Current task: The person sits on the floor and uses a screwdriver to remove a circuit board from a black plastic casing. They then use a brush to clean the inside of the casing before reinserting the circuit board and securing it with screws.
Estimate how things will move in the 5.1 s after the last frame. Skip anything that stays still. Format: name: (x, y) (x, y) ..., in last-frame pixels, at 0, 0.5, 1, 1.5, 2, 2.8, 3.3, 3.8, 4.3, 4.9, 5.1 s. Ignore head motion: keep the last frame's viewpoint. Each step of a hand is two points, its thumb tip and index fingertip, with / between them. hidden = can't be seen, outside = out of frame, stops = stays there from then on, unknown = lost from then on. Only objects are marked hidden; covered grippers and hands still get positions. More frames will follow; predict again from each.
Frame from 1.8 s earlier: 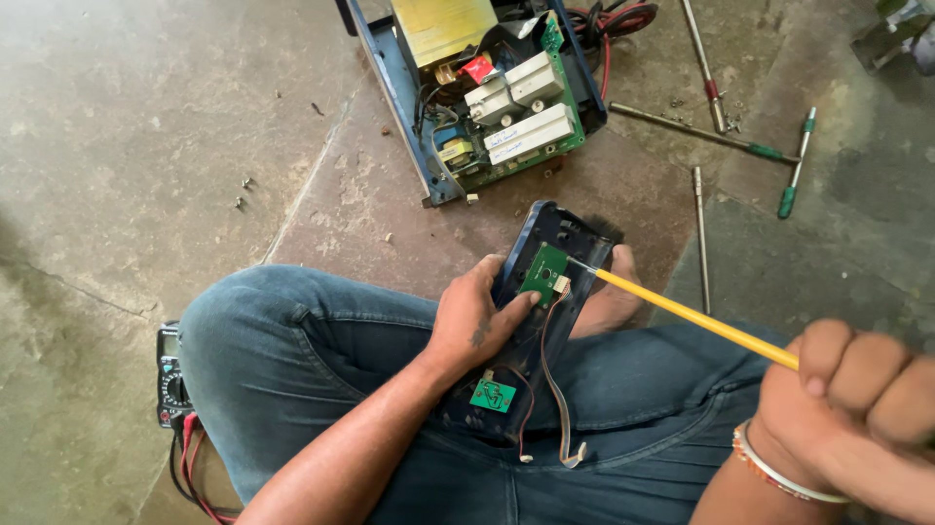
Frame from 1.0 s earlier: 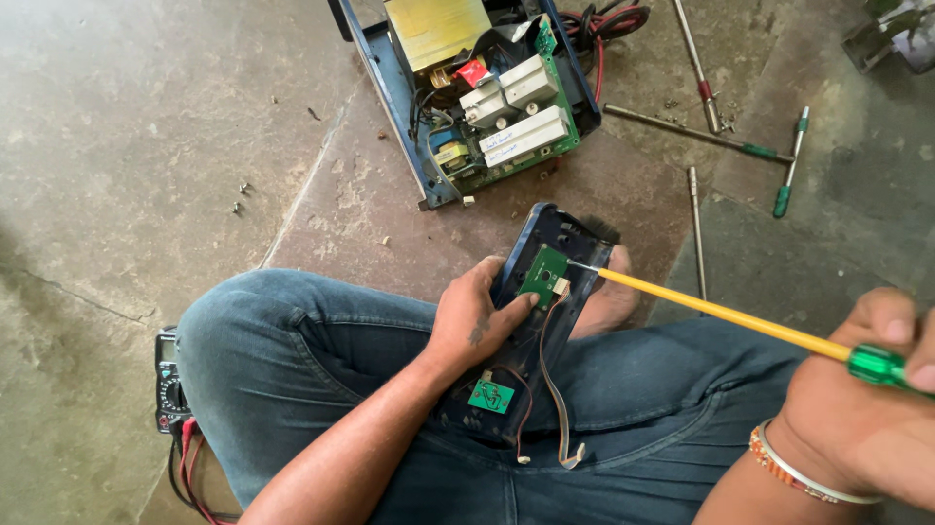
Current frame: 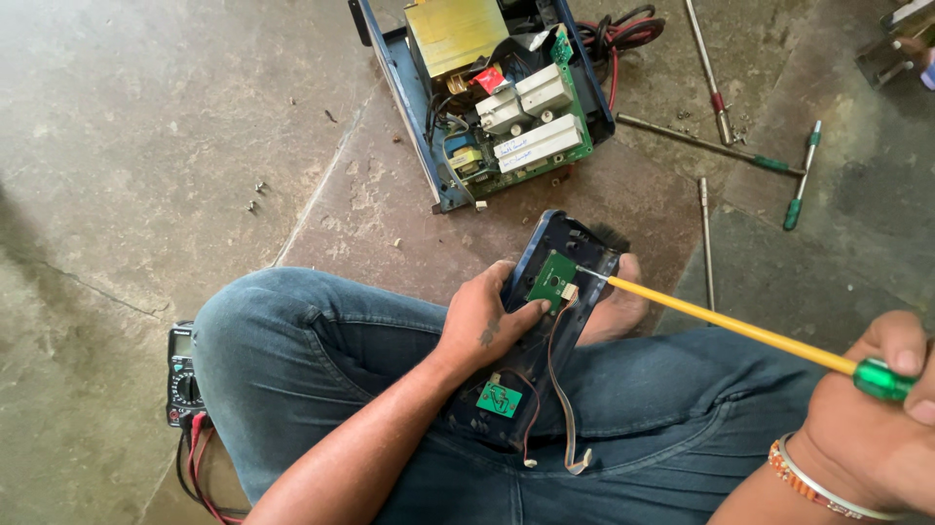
yellow screwdriver with green handle: (789, 346) (803, 343) (801, 335) (794, 337) (799, 355) (787, 348) (789, 349) (789, 348) (789, 346) (789, 339) (763, 342)
right hand: outside/(932, 443) outside/(928, 440) outside/(915, 435) outside/(918, 429) outside/(933, 447) outside/(912, 458) outside/(917, 453) outside/(920, 450) outside/(919, 447) (926, 456)/(906, 468) (927, 456)/(914, 463)

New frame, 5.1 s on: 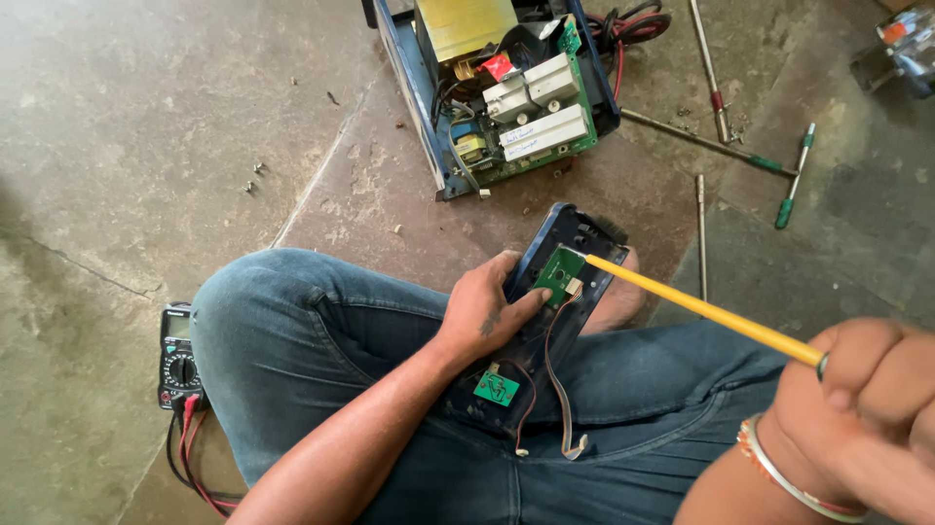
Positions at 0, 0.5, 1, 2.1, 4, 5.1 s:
yellow screwdriver with green handle: (760, 332) (788, 326) (788, 325) hidden hidden (748, 388)
right hand: (914, 440)/(900, 448) (932, 419)/(896, 426) (933, 414)/(884, 423) unknown

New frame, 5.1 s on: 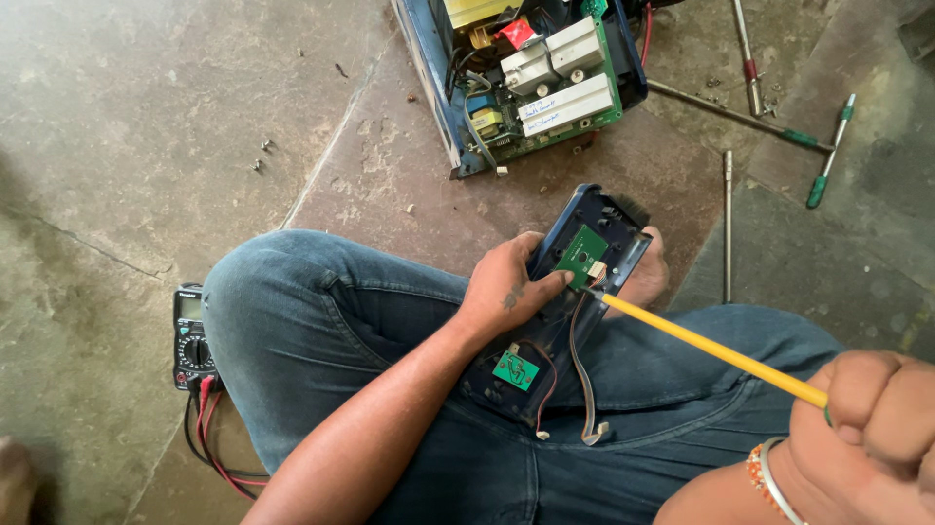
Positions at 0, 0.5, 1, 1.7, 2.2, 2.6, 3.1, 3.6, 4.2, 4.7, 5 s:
yellow screwdriver with green handle: (774, 378) (753, 385) (745, 386) (763, 364) (762, 362) (768, 357) (797, 353) (788, 334) (778, 314) (775, 329) (762, 317)
black plastic casing panel: (560, 306) (562, 304) (561, 305) (561, 303) (559, 305) (562, 305) (561, 325) (595, 307) (561, 286) stops
green LCD circuit board with ribbon cable: (581, 257) (583, 256) (583, 256) (582, 252) (581, 255) (582, 255) (589, 264) (592, 303) (583, 237) stops
left hand: (568, 279)/(551, 252) (568, 277)/(551, 252) (569, 277)/(551, 253) (568, 272)/(553, 251) (566, 274)/(551, 250) (567, 275)/(551, 254) (573, 285)/(553, 266) (577, 315)/(569, 283) (568, 257)/(553, 236) stops
right hand: (922, 470)/(908, 481) (895, 486)/(898, 485) (902, 519)/(896, 516) outside/(900, 462) outside/(915, 458) outside/(910, 447) outside outside outside/(916, 402) outside/(917, 394) outside/(918, 369)

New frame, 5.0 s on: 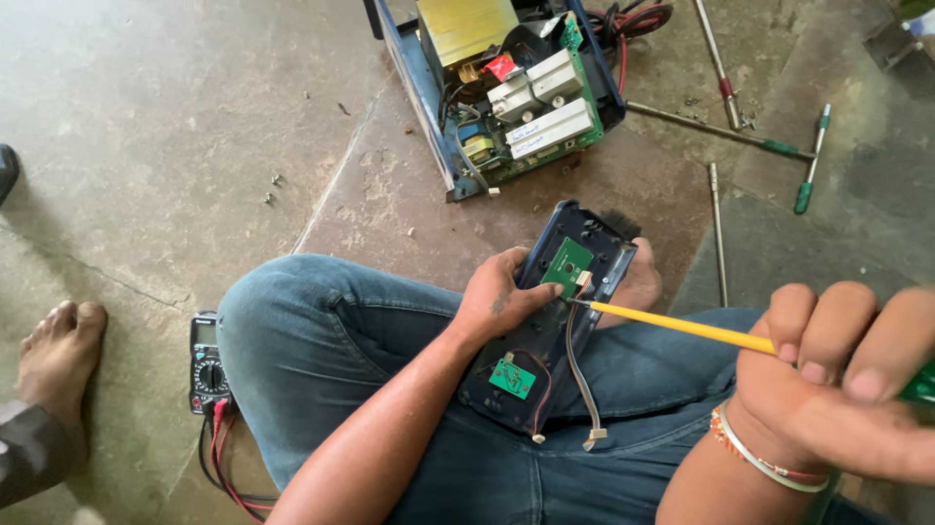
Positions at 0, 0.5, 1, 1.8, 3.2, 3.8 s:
yellow screwdriver with green handle: (738, 338) (737, 359) (747, 361) hidden (706, 242) (706, 242)
green LCD circuit board with ribbon cable: (568, 268) (565, 268) (572, 271) (574, 268) (609, 263) (646, 284)
left hand: (556, 291)/(543, 268) (554, 292)/(543, 269) (568, 306)/(536, 265) (558, 302)/(531, 264) (550, 258)/(539, 267) (537, 255)/(538, 259)
right hand: outside/(893, 385) outside/(879, 407) outside/(840, 402) (661, 160)/(662, 170) (620, 278)/(623, 297) (644, 299)/(622, 296)

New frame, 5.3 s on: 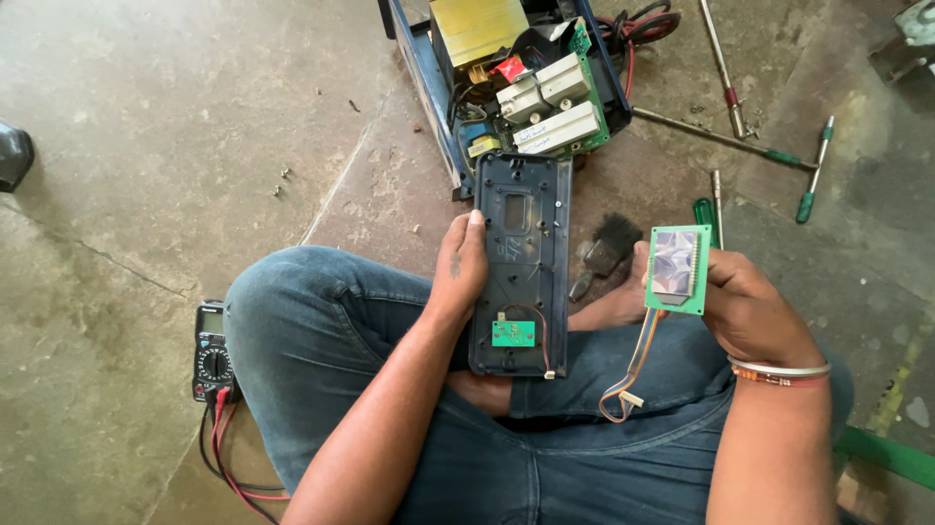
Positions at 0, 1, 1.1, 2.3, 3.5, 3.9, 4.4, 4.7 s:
black plastic casing panel: (520, 265) (515, 258) (516, 258) (510, 235) stops
green LCD circuit board with ribbon cable: (678, 268) (671, 276) (673, 280) (613, 392) (568, 335) (575, 345) (574, 332) (576, 331)
left hand: (475, 216)/(493, 217) (468, 212)/(483, 213) (472, 211)/(475, 210) (510, 310)/(536, 251) (590, 354)/(556, 290) (546, 286)/(536, 282) (580, 362)/(555, 245) (574, 324)/(557, 282)
right hand: (675, 287)/(653, 270) (664, 290)/(646, 285) (666, 294)/(647, 288) (627, 403)/(622, 417) (571, 362)/(558, 354) (570, 355)/(559, 356) (580, 356)/(563, 349) (581, 344)/(566, 346)

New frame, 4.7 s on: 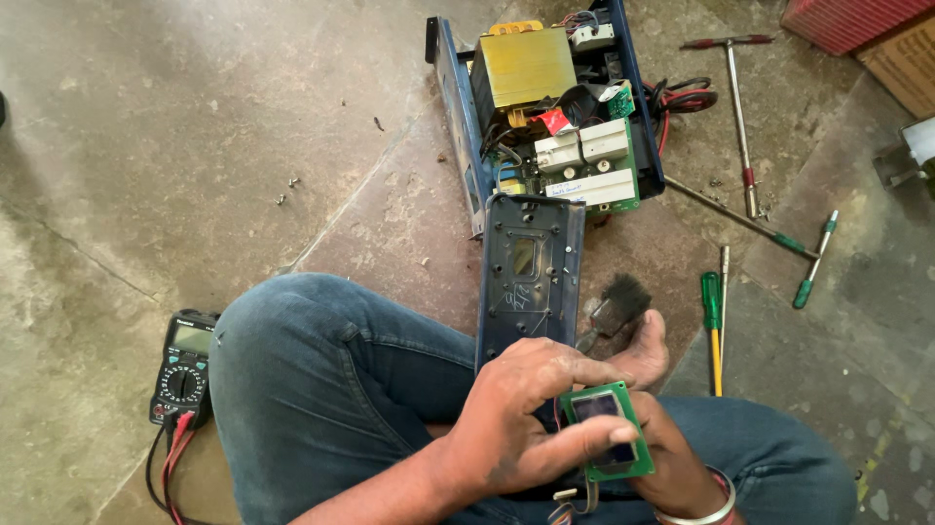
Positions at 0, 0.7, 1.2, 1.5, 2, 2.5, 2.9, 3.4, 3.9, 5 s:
green LCD circuit board with ribbon cable: (606, 430) (617, 434) (614, 439) (615, 395) (617, 401) (621, 423) (624, 429) (619, 451) (627, 440) (636, 374)
left hand: (626, 441)/(607, 387) (629, 449)/(602, 373) (584, 377)/(587, 353) (635, 441)/(595, 340) (632, 438)/(626, 379) (601, 410)/(607, 366) (603, 422)/(609, 390) (601, 455)/(603, 426) (618, 460)/(620, 406) (606, 398)/(605, 326)
right hand: (598, 434)/(577, 431) (608, 437)/(583, 416) (604, 433)/(582, 429) (620, 396)/(602, 380) (617, 391)/(604, 372) (612, 403)/(601, 377) (609, 412)/(604, 388) (596, 424)/(596, 403) (614, 434)/(598, 395) (639, 386)/(643, 311)

